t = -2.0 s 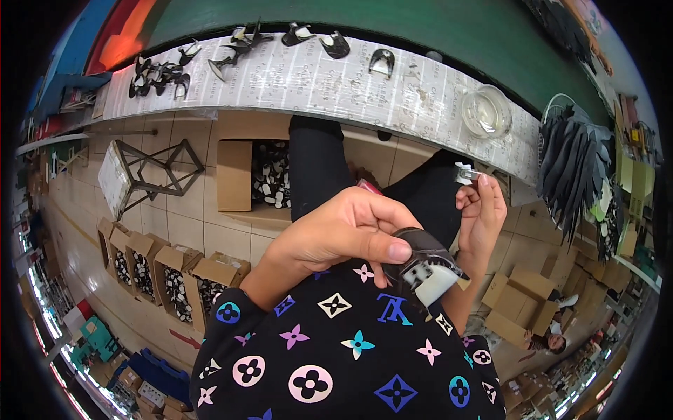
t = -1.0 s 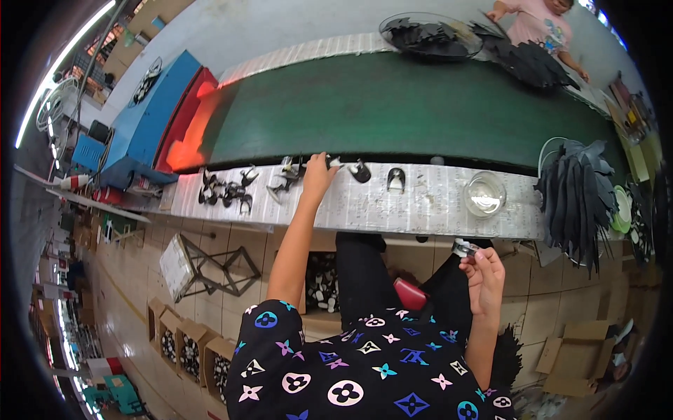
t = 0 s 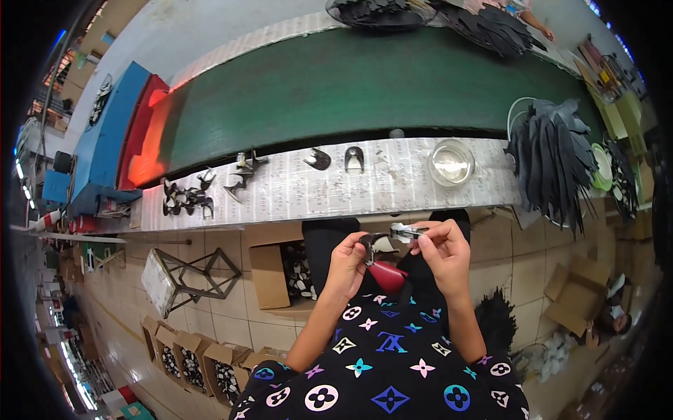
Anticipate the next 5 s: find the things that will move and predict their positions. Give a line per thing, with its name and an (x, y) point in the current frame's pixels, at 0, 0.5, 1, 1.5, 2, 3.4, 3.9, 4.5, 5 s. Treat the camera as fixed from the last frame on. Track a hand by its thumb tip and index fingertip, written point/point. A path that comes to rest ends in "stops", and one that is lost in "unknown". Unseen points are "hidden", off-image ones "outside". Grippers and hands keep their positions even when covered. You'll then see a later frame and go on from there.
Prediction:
metal clip with white wiping pad: (406, 232) (416, 244) (404, 246) (404, 244) (411, 239) (419, 239) (402, 243) (423, 235) (401, 229)
black and white shoe heel: (376, 246) (389, 245) (390, 242) (391, 242) (392, 241) (391, 240) (391, 239) (392, 240) (291, 262)
left hand: (361, 246)/(367, 238) (377, 245)/(383, 242) (379, 249)/(382, 242) (381, 248)/(384, 242) (380, 247)/(381, 240) (377, 245)/(379, 241) (379, 243)/(383, 238) (376, 241)/(382, 239) (286, 271)/(284, 267)
right hand: (421, 239)/(426, 237) (432, 249)/(438, 246) (413, 255)/(420, 251) (415, 252)/(419, 249) (425, 245)/(428, 241) (430, 243)/(435, 240) (414, 249)/(417, 245) (433, 242)/(438, 239) (414, 230)/(418, 231)

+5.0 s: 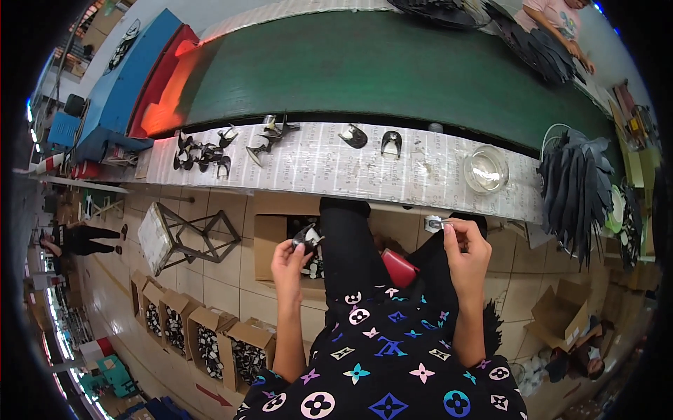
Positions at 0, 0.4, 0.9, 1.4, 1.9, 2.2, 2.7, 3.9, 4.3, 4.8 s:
metal clip with white wiping pad: (434, 224) (454, 225) (462, 235) (443, 229) (442, 230) (430, 232) (427, 235) (436, 234) (448, 230) (455, 232)
black and white shoe heel: (353, 136) (353, 136) (345, 130) (357, 182) (412, 217) (418, 226) (417, 229) (422, 235) stops
left hand: (299, 246)/(297, 241) (326, 182)/(310, 174) (344, 140)/(340, 133) (350, 193)/(352, 182) (397, 220)/(403, 216) (406, 228)/(410, 222) (404, 229)/(410, 224) (413, 238)/(417, 229) (411, 236)/(415, 227) (403, 230)/(413, 227)
right hand: (447, 227)/(450, 228) (468, 228)/(468, 229) (477, 238)/(476, 240) (456, 232)/(457, 232) (454, 239)/(456, 236) (439, 242)/(444, 238) (438, 243)/(439, 240) (446, 243)/(450, 237) (457, 238)/(462, 234) (465, 239)/(469, 237)

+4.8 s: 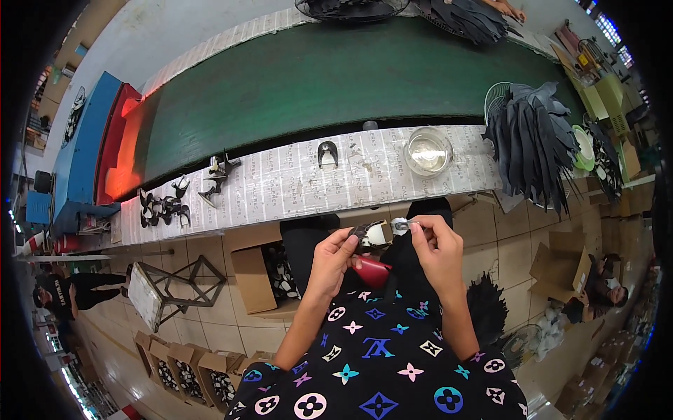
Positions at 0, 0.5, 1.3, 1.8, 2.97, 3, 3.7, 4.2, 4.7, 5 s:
metal clip with white wiping pad: (401, 225) (391, 225) (380, 232) (390, 229) (383, 226) (381, 226) (399, 230) (372, 220) (387, 234) (389, 233)
black and white shoe heel: (369, 234) (370, 236) (367, 231) (368, 231) (264, 256) (259, 260) hidden hidden hidden hidden
black and white shoe heel: (209, 193) (209, 193) (209, 193) (209, 193) (209, 193) (209, 193) (213, 201) (281, 227) (370, 224) (378, 228)
left hand: (352, 236)/(362, 230) (358, 238)/(364, 231) (355, 234)/(362, 230) (355, 233)/(362, 230) (264, 264)/(260, 256) (256, 268)/(252, 260) (211, 192)/(210, 194) (273, 238)/(278, 225) (362, 233)/(359, 222) (370, 236)/(368, 227)
right hand: (414, 228)/(418, 225) (404, 228)/(408, 224) (394, 236)/(396, 231) (401, 236)/(405, 231) (396, 226)/(399, 224) (394, 225)/(395, 224) (411, 230)/(414, 229) (385, 224)/(389, 220) (400, 245)/(404, 240) (401, 241)/(404, 235)

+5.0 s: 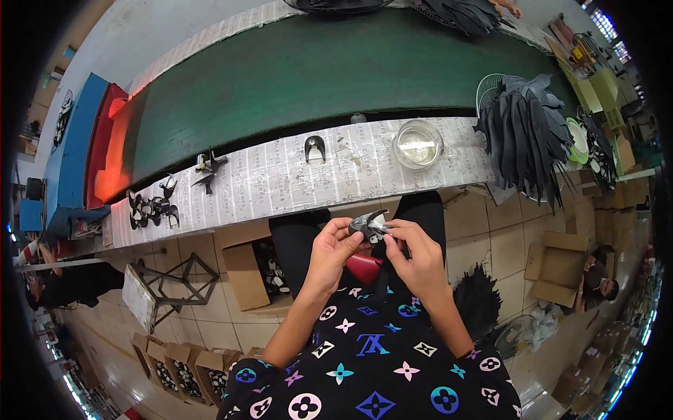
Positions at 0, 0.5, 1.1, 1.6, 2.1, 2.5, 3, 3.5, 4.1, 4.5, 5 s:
metal clip with white wiping pad: (377, 230) (377, 228) (380, 223) (369, 221) (390, 215) (388, 222) (372, 229) (391, 221) (393, 222) (379, 226) (318, 223)
black and white shoe heel: (366, 225) (364, 225) (357, 225) (357, 227) (360, 226) (361, 226) (362, 227) (363, 227) (361, 229) (356, 230) (251, 270)
left hand: (359, 233)/(356, 223) (357, 234)/(355, 223) (348, 233)/(345, 223) (352, 235)/(348, 225) (349, 232)/(348, 224) (344, 230)/(349, 224) (347, 230)/(350, 227) (347, 229)/(350, 225) (344, 230)/(348, 227) (344, 231)/(344, 228) (262, 273)/(256, 268)
right hand: (390, 238)/(393, 232) (394, 235)/(393, 231) (394, 229)/(395, 224) (383, 228)/(386, 221) (401, 220)/(407, 216) (400, 226)/(405, 223) (385, 231)/(387, 227) (401, 227)/(407, 223) (403, 228)/(408, 223) (390, 232)/(394, 226) (329, 219)/(332, 216)

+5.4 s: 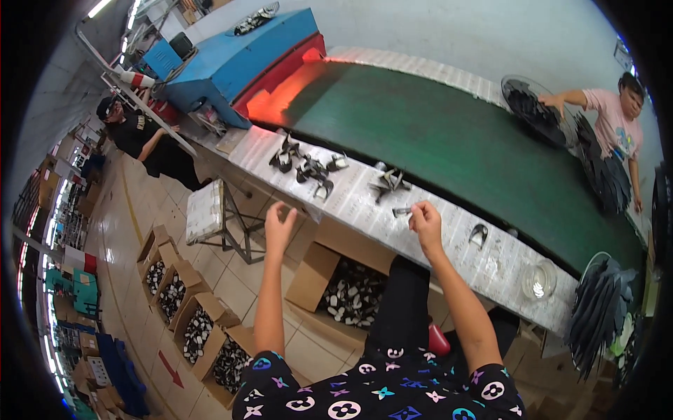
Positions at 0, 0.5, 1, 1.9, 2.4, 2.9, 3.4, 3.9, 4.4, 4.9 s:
metal clip with white wiping pad: (402, 212) (405, 222) (403, 222) (403, 224) (402, 217) (423, 202) (409, 206) (399, 214) (413, 211) (402, 213)
left hand: (294, 211)/(281, 203) (285, 148)/(287, 150) (281, 145)/(286, 144) (323, 150)/(315, 151) (280, 146)/(279, 148) (345, 331)/(346, 330) (350, 340)/(348, 338) (350, 339)/(347, 334) (328, 379)/(326, 376) (364, 330)/(362, 334)
right hand: (414, 206)/(412, 212) (416, 216)/(414, 223) (414, 216)/(412, 222) (414, 218)/(412, 224) (408, 209)/(407, 217) (432, 197)/(428, 202) (420, 200)/(418, 208) (410, 209)/(406, 215) (423, 203)/(420, 207) (414, 206)/(410, 213)

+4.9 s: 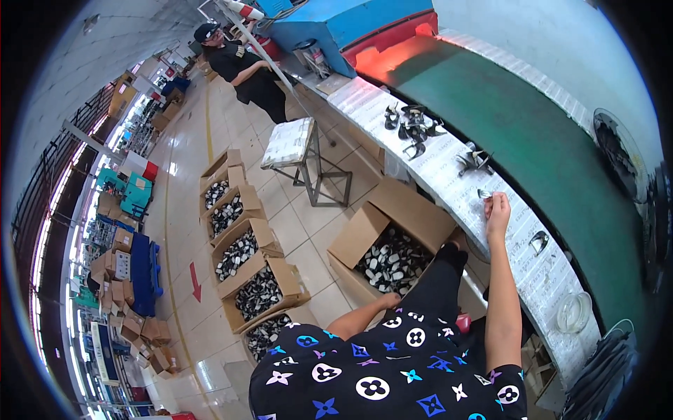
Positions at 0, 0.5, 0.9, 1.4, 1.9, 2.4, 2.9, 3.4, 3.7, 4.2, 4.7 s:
metal clip with white wiping pad: (484, 194) (486, 194) (480, 192) (491, 201) (479, 197) (480, 198) (483, 198) (529, 233) (521, 216) (510, 228) (506, 226)
black and white shoe heel: hidden hidden hidden hidden hidden hidden (450, 289) (505, 202) stops
left hand: (403, 300)/(399, 303) (406, 305)/(402, 308) (400, 297)/(395, 301) (461, 294)/(467, 286) (467, 323)/(475, 319) (476, 316)/(482, 316) (447, 288)/(451, 285) (509, 224)/(508, 217) (470, 197)/(473, 197) (412, 107)/(407, 102) (435, 119)/(428, 121)
right hand: (496, 191)/(491, 197) (498, 191)/(493, 196) (492, 189)/(487, 194) (502, 199)/(498, 204) (490, 195)/(487, 200) (492, 197)/(488, 201) (496, 196)/(491, 200) (540, 236)/(534, 236) (532, 219)/(525, 219) (522, 224)/(517, 228) (520, 222)/(514, 225)

